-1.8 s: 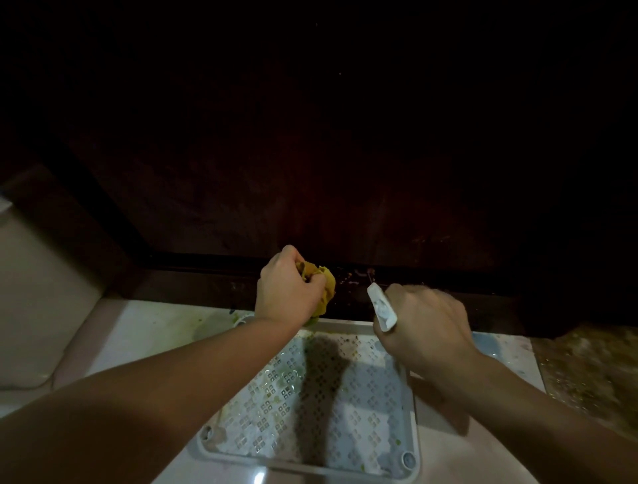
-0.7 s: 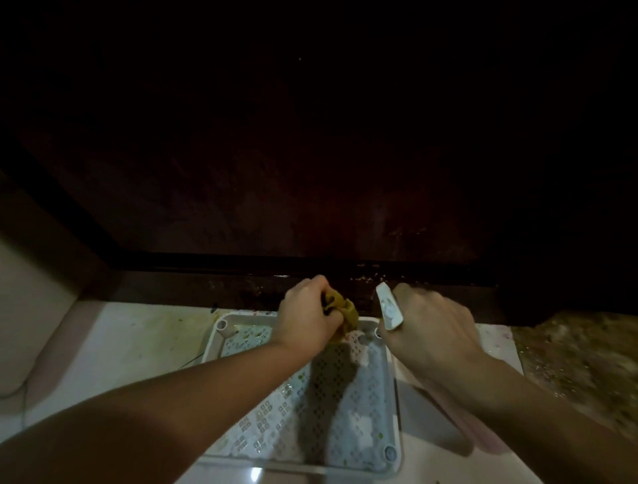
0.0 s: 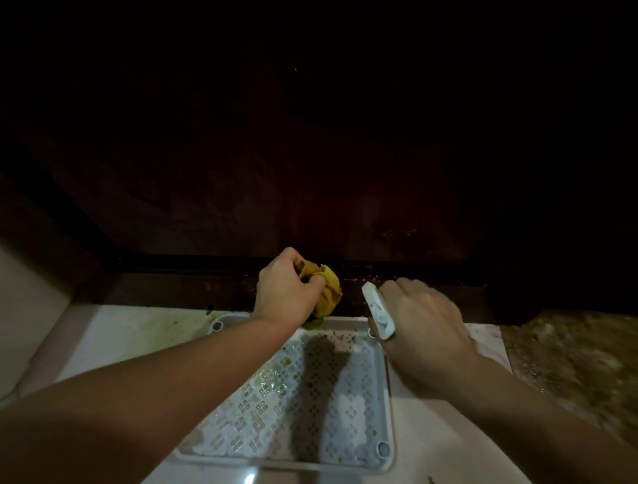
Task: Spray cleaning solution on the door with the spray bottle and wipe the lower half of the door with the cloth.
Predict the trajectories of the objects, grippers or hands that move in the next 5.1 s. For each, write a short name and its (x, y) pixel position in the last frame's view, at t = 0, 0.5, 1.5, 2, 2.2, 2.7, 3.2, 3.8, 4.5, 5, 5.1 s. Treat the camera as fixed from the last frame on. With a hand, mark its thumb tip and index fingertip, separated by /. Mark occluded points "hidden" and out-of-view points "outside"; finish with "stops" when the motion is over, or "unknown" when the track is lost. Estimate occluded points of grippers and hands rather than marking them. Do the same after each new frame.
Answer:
yellow cloth: (323, 288) (309, 288) (405, 272) (379, 297) (377, 297) (367, 277) (364, 263) (409, 261) (415, 302) (389, 290) (379, 290)
pink spray bottle with white nozzle: (389, 329) (373, 337) (453, 377) (480, 391) (477, 385) (444, 375) (436, 364) (472, 380) (481, 392) (487, 396) (482, 392)
left hand: (315, 272)/(309, 271) (302, 270)/(294, 268) (389, 275)/(397, 280) (372, 284)/(364, 283) (368, 280)/(362, 280) (360, 258)/(351, 259) (358, 244)/(349, 245) (394, 253)/(399, 255) (404, 301)/(408, 295) (378, 281)/(376, 281) (369, 281)/(367, 280)
right hand: (370, 319)/(379, 302) (350, 323)/(363, 314) (403, 293)/(412, 294) (427, 310)/(446, 320) (411, 309)/(433, 311) (407, 288)/(425, 298) (390, 277)/(408, 287) (439, 296)/(454, 301) (437, 302)/(453, 306) (423, 310)/(439, 316) (420, 305)/(439, 314)

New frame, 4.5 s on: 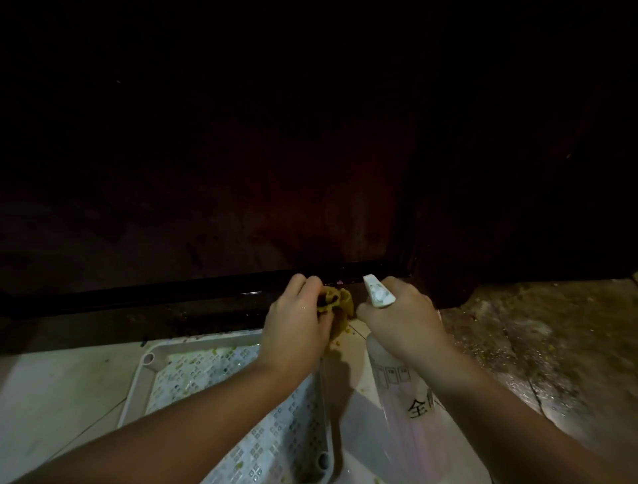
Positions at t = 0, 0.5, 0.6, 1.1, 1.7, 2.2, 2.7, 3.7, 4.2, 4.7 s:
yellow cloth: (337, 305) (309, 297) (299, 299) (305, 294) (394, 274) (371, 294) (365, 288) (393, 321) (384, 285) (365, 297)
pink spray bottle with white nozzle: (404, 389) (407, 393) (402, 390) (410, 398) (428, 388) (446, 384) (452, 391) (469, 390) (455, 384) (463, 398)
left hand: (329, 306)/(326, 300) (300, 289)/(293, 291) (291, 290)/(283, 291) (296, 288)/(290, 289) (380, 276)/(386, 275) (358, 288)/(354, 288) (354, 279)/(349, 281) (376, 314)/(381, 314) (371, 284)/(368, 281) (357, 295)/(351, 292)
right hand: (358, 303)/(372, 305) (344, 313)/(359, 318) (340, 309)/(358, 315) (346, 305)/(364, 316) (387, 296)/(395, 305) (411, 296)/(426, 308) (413, 299)/(430, 313) (422, 305)/(439, 313) (410, 294)/(425, 307) (404, 310)/(425, 323)

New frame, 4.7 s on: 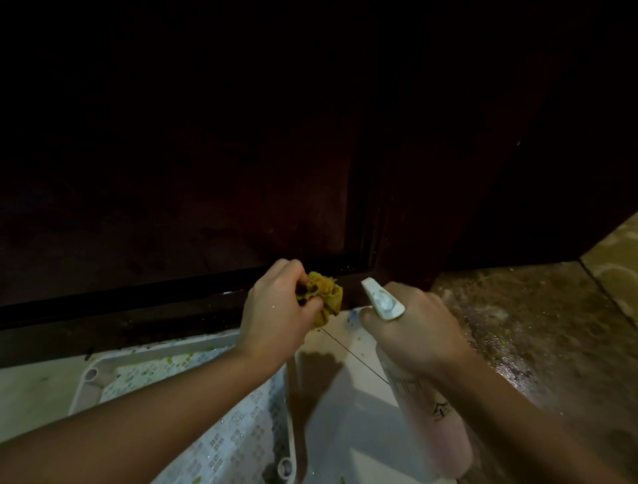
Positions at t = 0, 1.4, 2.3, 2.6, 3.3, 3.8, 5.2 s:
yellow cloth: (323, 294) (87, 395) (70, 380) (64, 382) (56, 399) (52, 394) (159, 331)
pink spray bottle with white nozzle: (421, 394) (224, 359) (207, 360) (204, 359) (175, 368) (142, 433) (229, 359)
left hand: (316, 293)/(308, 290) (59, 368)/(33, 376) (23, 360)/(32, 349) (10, 368)/(35, 337) (38, 369)/(35, 357) (19, 365)/(22, 353) (139, 325)/(136, 325)
right hand: (363, 307)/(383, 319) (126, 381)/(128, 348) (88, 382)/(106, 352) (89, 381)/(100, 355) (68, 377)/(92, 355) (67, 369)/(81, 367) (140, 365)/(148, 335)

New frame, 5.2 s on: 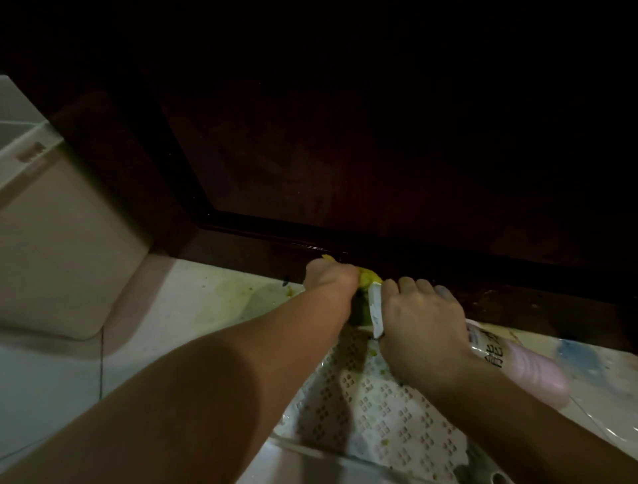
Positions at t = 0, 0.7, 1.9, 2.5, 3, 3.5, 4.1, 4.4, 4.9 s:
yellow cloth: (365, 286) (339, 292) (307, 286) (308, 281) (335, 274) (404, 293) (373, 289) (361, 281) (375, 283)
pink spray bottle with white nozzle: (480, 347) (424, 425) (339, 419) (355, 413) (411, 315) (547, 400) (564, 412) (559, 397) (559, 394)
left hand: (352, 275)/(343, 272) (323, 259)/(309, 254) (296, 254)/(281, 250) (298, 249)/(273, 243) (309, 253)/(301, 261) (394, 274)/(394, 281) (357, 259)/(344, 258) (344, 252)/(323, 252) (355, 261)/(348, 261)
right hand: (374, 316)/(382, 289) (392, 312)/(401, 324) (337, 300)/(339, 321) (346, 295)/(349, 304) (385, 297)/(406, 282) (425, 334)/(442, 311) (445, 383)/(463, 354) (445, 358)/(453, 327) (439, 363)/(450, 327)

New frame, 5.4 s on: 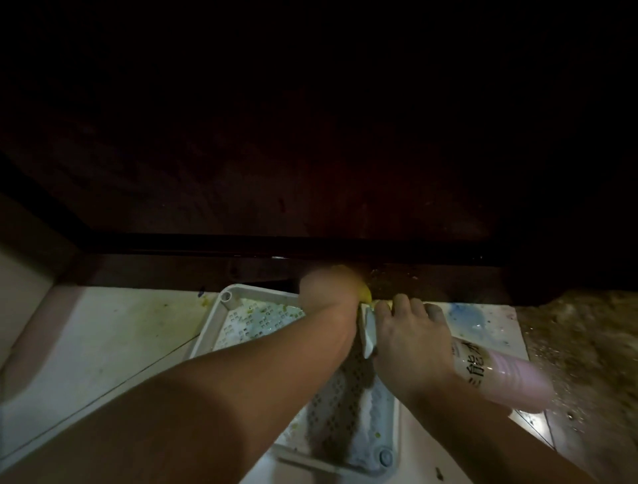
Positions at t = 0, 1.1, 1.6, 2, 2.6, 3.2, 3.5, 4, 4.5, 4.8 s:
yellow cloth: (363, 292) (298, 287) (396, 293) (367, 300) (388, 279) (388, 300) (417, 286) (429, 293) (366, 306) (383, 330)
pink spray bottle with white nozzle: (465, 360) (476, 381) (496, 364) (507, 368) (504, 365) (532, 377) (542, 381) (546, 382) (547, 382) (525, 376)
left hand: (356, 278)/(354, 278) (274, 268)/(259, 270) (370, 278)/(364, 282) (347, 287)/(338, 280) (391, 287)/(391, 274) (374, 311)/(388, 302) (394, 289)/(402, 282) (409, 311)/(419, 301) (419, 323)/(438, 309) (357, 273)/(376, 267)
right hand: (370, 337)/(375, 305) (377, 364)/(383, 325) (401, 335)/(402, 310) (414, 340)/(412, 309) (407, 335)/(411, 310) (435, 341)/(436, 312) (445, 337)/(445, 313) (439, 339)/(451, 310) (439, 340)/(450, 307) (422, 340)/(428, 309)

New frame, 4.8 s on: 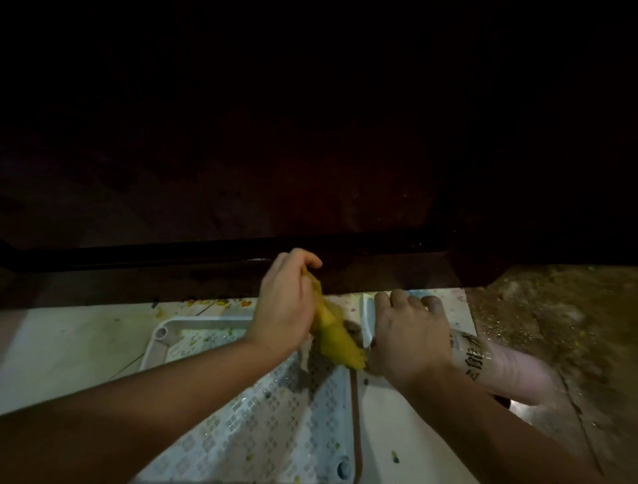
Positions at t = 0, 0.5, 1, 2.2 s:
yellow cloth: (329, 324) (263, 387) (252, 406) (258, 341)
pink spray bottle with white nozzle: (466, 355) (400, 349) (268, 371) (276, 297)
white perforated plastic tray: (247, 401) (247, 401) (251, 404) (264, 368)
left hand: (301, 270)/(319, 263) (240, 376)/(232, 362) (227, 435)/(236, 358) (224, 354)/(231, 323)
right hand: (372, 330)/(378, 299) (304, 341)/(307, 302) (218, 282)/(227, 273) (257, 254)/(282, 243)

